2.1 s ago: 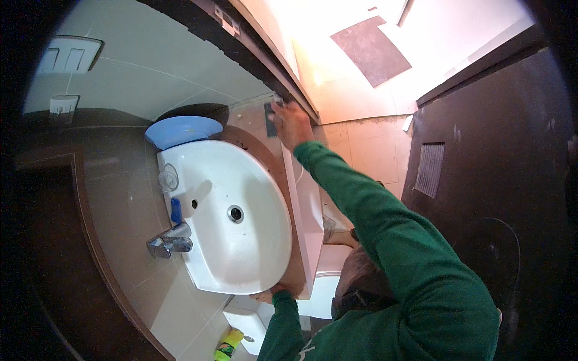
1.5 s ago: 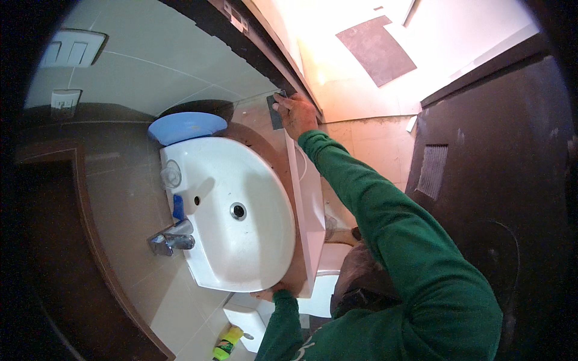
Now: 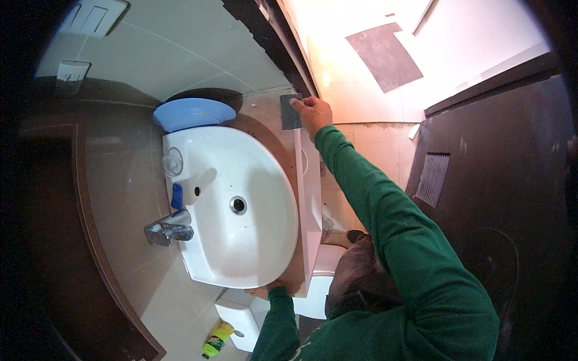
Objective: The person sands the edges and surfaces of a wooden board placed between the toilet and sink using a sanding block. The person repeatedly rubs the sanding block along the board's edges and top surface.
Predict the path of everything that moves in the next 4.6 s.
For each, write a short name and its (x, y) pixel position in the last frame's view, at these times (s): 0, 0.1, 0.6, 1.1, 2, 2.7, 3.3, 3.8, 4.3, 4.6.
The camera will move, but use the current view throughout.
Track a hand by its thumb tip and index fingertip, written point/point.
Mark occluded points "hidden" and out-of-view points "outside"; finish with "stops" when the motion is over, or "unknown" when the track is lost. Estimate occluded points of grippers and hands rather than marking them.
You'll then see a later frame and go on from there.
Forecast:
small dark gray sandpaper piece: (290, 112) (289, 101) (296, 107) (289, 100) (287, 105) (294, 122) (289, 124) (288, 100) (293, 141) (295, 137)
right hand: (292, 100)/(299, 105) (292, 93)/(298, 99) (296, 97)/(300, 101) (293, 90)/(298, 98) (293, 94)/(298, 96) (296, 116)/(302, 120) (293, 110)/(300, 116) (292, 94)/(298, 99) (295, 131)/(302, 135) (296, 128)/(303, 133)

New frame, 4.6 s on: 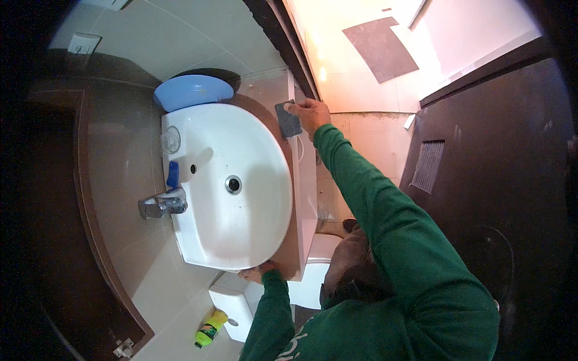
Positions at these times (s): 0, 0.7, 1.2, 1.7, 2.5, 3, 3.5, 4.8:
small dark gray sandpaper piece: (288, 119) (285, 138) (285, 107) (288, 103) (286, 112) (287, 137) (288, 106) (285, 93)
right hand: (290, 110)/(296, 115) (286, 123)/(296, 128) (285, 104)/(297, 110) (287, 99)/(303, 106) (286, 106)/(300, 112) (284, 124)/(297, 128) (286, 96)/(298, 101) (288, 90)/(292, 91)

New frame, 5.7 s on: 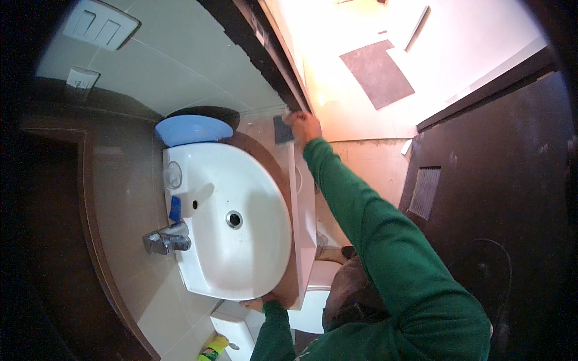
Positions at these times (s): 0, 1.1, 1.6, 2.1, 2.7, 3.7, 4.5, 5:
small dark gray sandpaper piece: (284, 129) (286, 190) (281, 166) (284, 119) (283, 115) (285, 183) (285, 188) (280, 129)
right hand: (285, 119)/(290, 120) (284, 172)/(290, 175) (284, 150)/(293, 151) (283, 114)/(293, 119) (283, 107)/(293, 113) (285, 172)/(297, 171) (286, 168)/(299, 170) (284, 119)/(295, 124)

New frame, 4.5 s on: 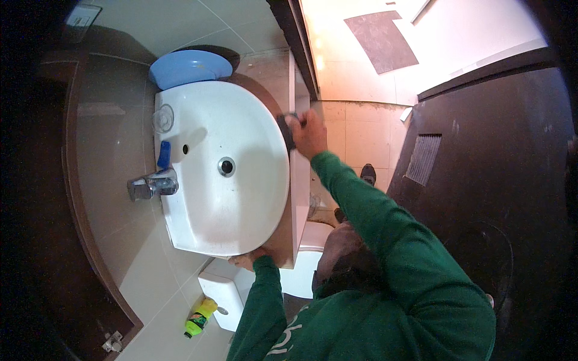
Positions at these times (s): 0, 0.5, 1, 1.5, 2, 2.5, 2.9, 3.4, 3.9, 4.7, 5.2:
small dark gray sandpaper piece: (287, 131) (288, 71) (291, 59) (293, 171) (293, 162) (294, 168) (292, 169) (291, 144) (297, 119) (294, 166) (291, 175)
right hand: (291, 110)/(303, 114) (293, 62)/(303, 69) (290, 55)/(299, 63) (290, 154)/(302, 154) (294, 153)/(303, 151) (290, 164)/(296, 156) (287, 161)/(291, 154) (286, 140)/(293, 132) (291, 125)/(300, 121) (290, 165)/(297, 158) (287, 178)/(294, 169)

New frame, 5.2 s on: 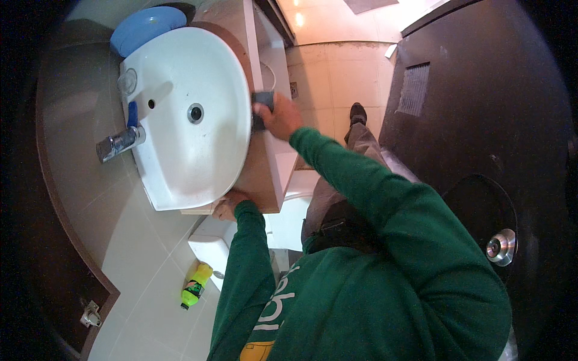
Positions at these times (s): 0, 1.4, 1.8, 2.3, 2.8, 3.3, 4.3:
small dark gray sandpaper piece: (262, 109) (265, 120) (258, 98) (260, 57) (255, 29) (257, 32) (258, 36)
right hand: (258, 113)/(266, 104) (263, 116)/(270, 108) (253, 93)/(261, 86) (254, 63)/(266, 58) (250, 36)/(263, 31) (251, 34)/(261, 32) (252, 26)/(263, 24)

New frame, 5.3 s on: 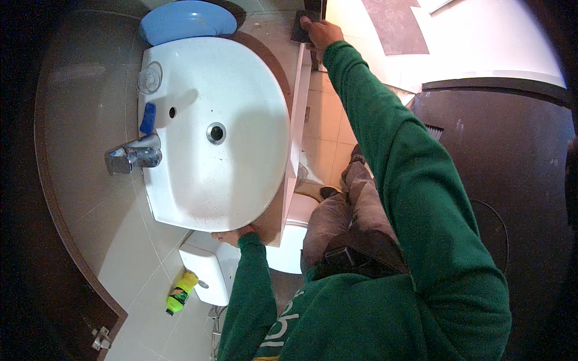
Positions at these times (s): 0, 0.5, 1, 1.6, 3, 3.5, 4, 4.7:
small dark gray sandpaper piece: (304, 26) (288, 155) (291, 108) (300, 67) (300, 56) (318, 82) (317, 65) (329, 61)
left hand: (236, 215)/(214, 219) (228, 205)/(211, 227) (231, 205)/(209, 216) (237, 209)/(222, 219) (235, 213)/(224, 218) (230, 209)/(219, 217) (236, 212)/(218, 223) (236, 211)/(218, 223)
right hand: (306, 21)/(308, 31) (284, 143)/(290, 140) (289, 98)/(297, 98) (294, 66)/(304, 67) (301, 49)/(314, 57) (327, 85)/(323, 77) (324, 65)/(323, 60) (331, 60)/(331, 53)

